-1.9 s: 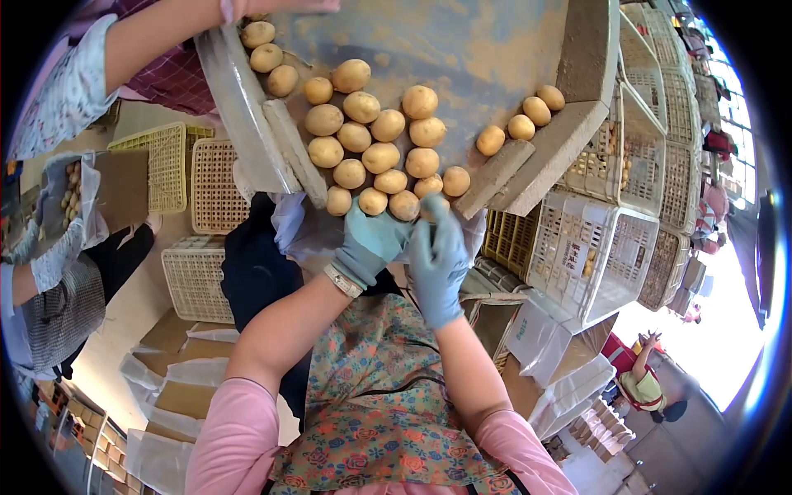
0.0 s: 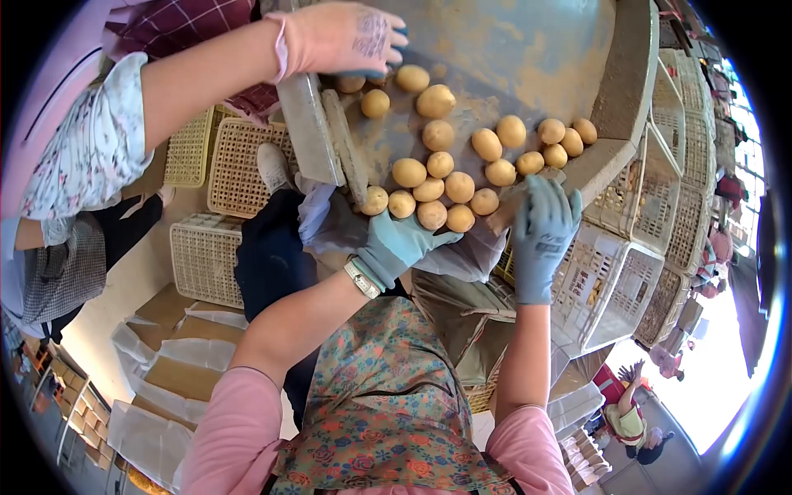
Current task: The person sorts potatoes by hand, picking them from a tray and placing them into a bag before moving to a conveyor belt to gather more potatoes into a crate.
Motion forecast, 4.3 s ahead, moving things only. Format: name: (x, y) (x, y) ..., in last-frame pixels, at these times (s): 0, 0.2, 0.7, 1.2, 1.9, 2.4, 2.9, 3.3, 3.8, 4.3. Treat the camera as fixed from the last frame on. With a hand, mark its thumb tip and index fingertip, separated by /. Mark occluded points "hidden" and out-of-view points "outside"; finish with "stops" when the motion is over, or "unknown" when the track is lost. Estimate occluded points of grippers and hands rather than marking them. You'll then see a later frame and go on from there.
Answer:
left hand: (383, 185)/(428, 169) (386, 185)/(429, 170) (390, 187)/(429, 174) (392, 206)/(420, 190) (405, 202)/(417, 185) (379, 215)/(381, 189) (376, 189)/(417, 180) (383, 184)/(431, 185) (416, 227)/(419, 198) (384, 192)/(420, 181)
right hand: (526, 199)/(528, 174) (525, 205)/(526, 185) (528, 204)/(526, 182) (526, 205)/(527, 184) (527, 203)/(528, 184) (531, 203)/(531, 187) (529, 205)/(530, 186) (473, 194)/(506, 164) (419, 196)/(436, 159) (396, 172)/(427, 149)

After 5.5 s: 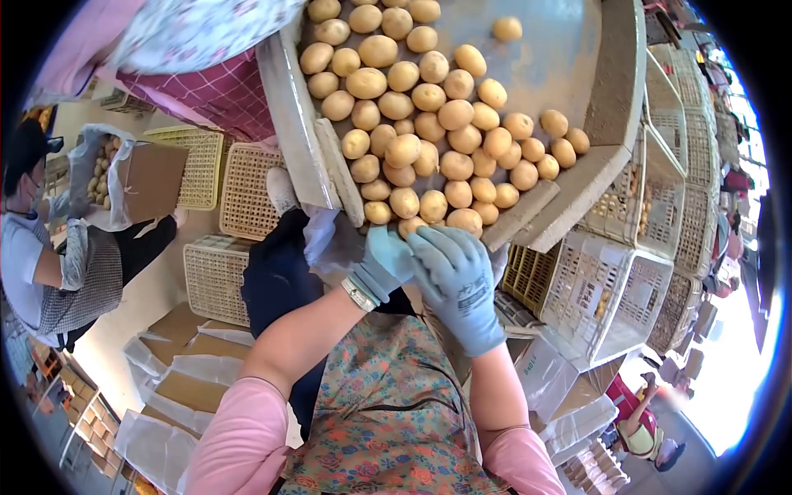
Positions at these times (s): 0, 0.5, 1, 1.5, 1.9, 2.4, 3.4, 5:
round tan potato: hidden hidden hidden (442, 235) (436, 259) (508, 340) hidden hidden
pale yellow potato: hidden hidden hidden hidden hidden hidden (443, 244) (440, 280)
left hand: (390, 217)/(413, 204) (387, 219)/(414, 204) (402, 139)/(438, 132) (376, 202)/(421, 200) (377, 201)/(412, 200) (379, 197)/(421, 187) (374, 204)/(419, 198) (397, 216)/(429, 200)
right hand: (416, 263)/(417, 236) (410, 223)/(412, 201) (381, 199)/(387, 165) (466, 245)/(453, 212) (466, 247)/(421, 234) (523, 336)/(509, 332) (456, 253)/(449, 222) (453, 289)/(469, 260)

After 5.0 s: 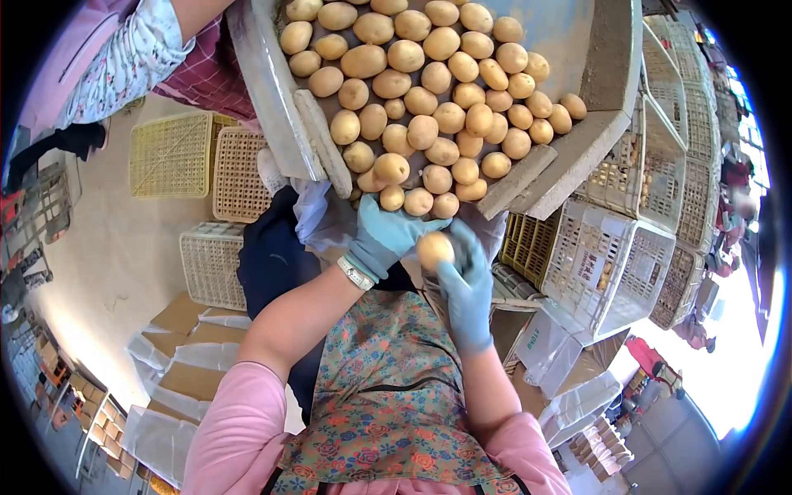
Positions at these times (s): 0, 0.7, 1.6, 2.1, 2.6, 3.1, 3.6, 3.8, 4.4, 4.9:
small oval potato: hidden hidden (551, 264) (555, 277) (541, 274) (486, 256) hidden hidden hidden hidden
left hand: (387, 187)/(420, 169) (376, 177)/(417, 165) (382, 180)/(416, 170) (384, 172)/(420, 166) (382, 175)/(420, 163) (399, 192)/(405, 170) (424, 213)/(421, 179) (372, 190)/(397, 173) (371, 177)/(416, 166) (405, 198)/(424, 185)
right hand: (448, 260)/(464, 230) (463, 196)/(473, 159) (567, 268)/(560, 251) (570, 269)/(556, 263) (557, 264)/(542, 246) (506, 252)/(483, 235) (422, 252)/(427, 229) (412, 187)/(409, 150) (432, 181)/(434, 142) (419, 224)/(445, 178)

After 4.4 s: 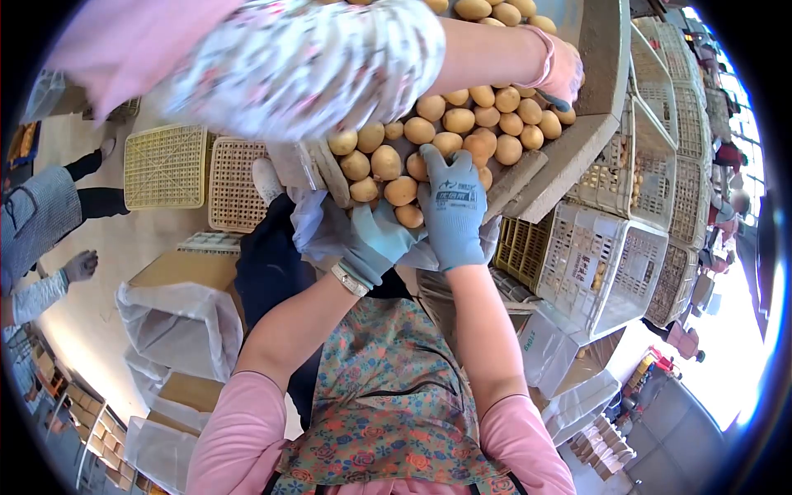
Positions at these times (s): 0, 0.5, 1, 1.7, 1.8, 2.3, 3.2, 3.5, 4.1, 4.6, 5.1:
round tan potato: hidden (432, 210) (433, 249) hidden hidden hidden hidden hidden hidden hidden hidden
blemished yellow potato: hidden hidden hidden hidden hidden hidden hidden hidden (412, 250) (439, 269) hidden
left hand: (367, 186)/(410, 174) (401, 206)/(419, 192) (388, 198)/(411, 182) (360, 195)/(397, 178) (363, 192)/(396, 173) (362, 187)/(399, 172) (411, 203)/(398, 171) (355, 186)/(397, 174) (370, 111)/(378, 110) (370, 187)/(413, 173) (361, 177)/(406, 159)
right hand: (427, 188)/(429, 151) (416, 231)/(440, 185) (421, 266)/(451, 231) (393, 197)/(394, 168) (400, 179)/(399, 160) (387, 147)/(390, 142) (359, 205)/(349, 161) (439, 195)/(432, 159) (404, 254)/(410, 219) (463, 252)/(423, 244) (573, 334)/(567, 322)

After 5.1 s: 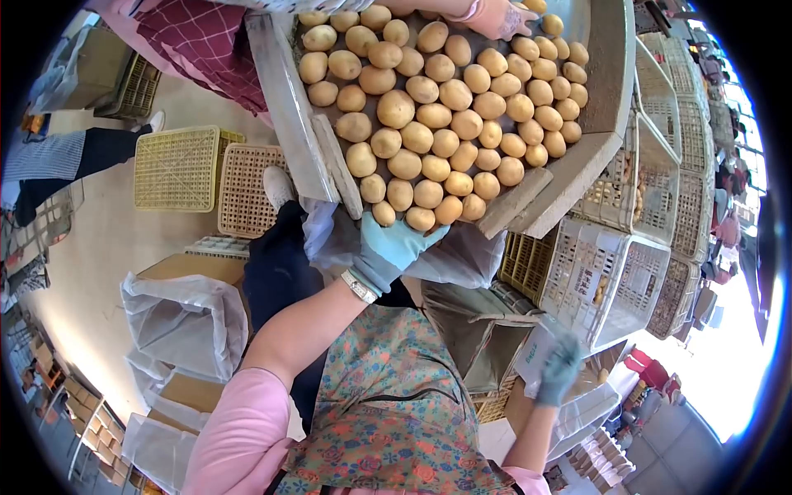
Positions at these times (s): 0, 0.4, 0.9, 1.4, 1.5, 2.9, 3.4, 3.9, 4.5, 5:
small tan potato: hidden hidden hidden hidden hidden (447, 135) (517, 245) hidden hidden hidden
left hand: (374, 190)/(417, 174) (372, 202)/(403, 185) (374, 209)/(409, 198) (380, 199)/(415, 185) (379, 198)/(414, 184) (379, 194)/(417, 181) (405, 211)/(422, 184) (385, 200)/(417, 184) (380, 201)/(408, 181) (379, 188)/(421, 176)
right hand: (574, 346)/(568, 334) (380, 200)/(369, 159) (371, 208)/(366, 180) (504, 344)/(513, 332) (496, 335)/(501, 323) (428, 164)/(447, 138) (531, 244)/(540, 213) (566, 196)/(569, 181) (410, 187)/(400, 159) (504, 209)/(505, 191)

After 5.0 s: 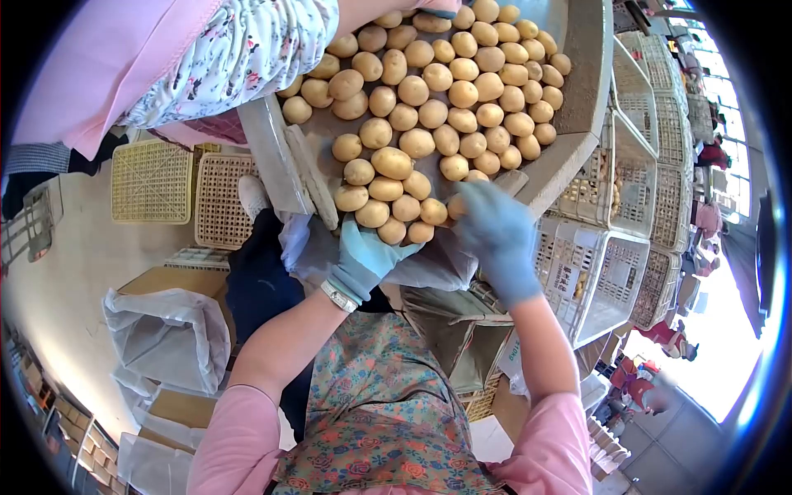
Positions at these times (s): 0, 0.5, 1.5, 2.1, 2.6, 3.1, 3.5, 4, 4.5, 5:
large yellow potato: hidden hidden (355, 213) (366, 235) (379, 260) (500, 346) (553, 394) (545, 388) (568, 413) (553, 442)
left hand: (354, 196)/(396, 183) (351, 199)/(397, 187) (351, 209)/(374, 189) (371, 224)/(397, 212) (352, 211)/(397, 205) (384, 200)/(405, 186) (364, 184)/(391, 186) (377, 186)/(391, 192) stops
right hand: (480, 213)/(481, 195) (420, 200)/(426, 172) (392, 212)/(397, 172) (385, 259)/(399, 215) (366, 279)/(390, 232) (535, 339)/(505, 318) (557, 404)/(572, 366) (555, 392)/(559, 375) (570, 426)/(577, 410) (554, 449)/(559, 435)

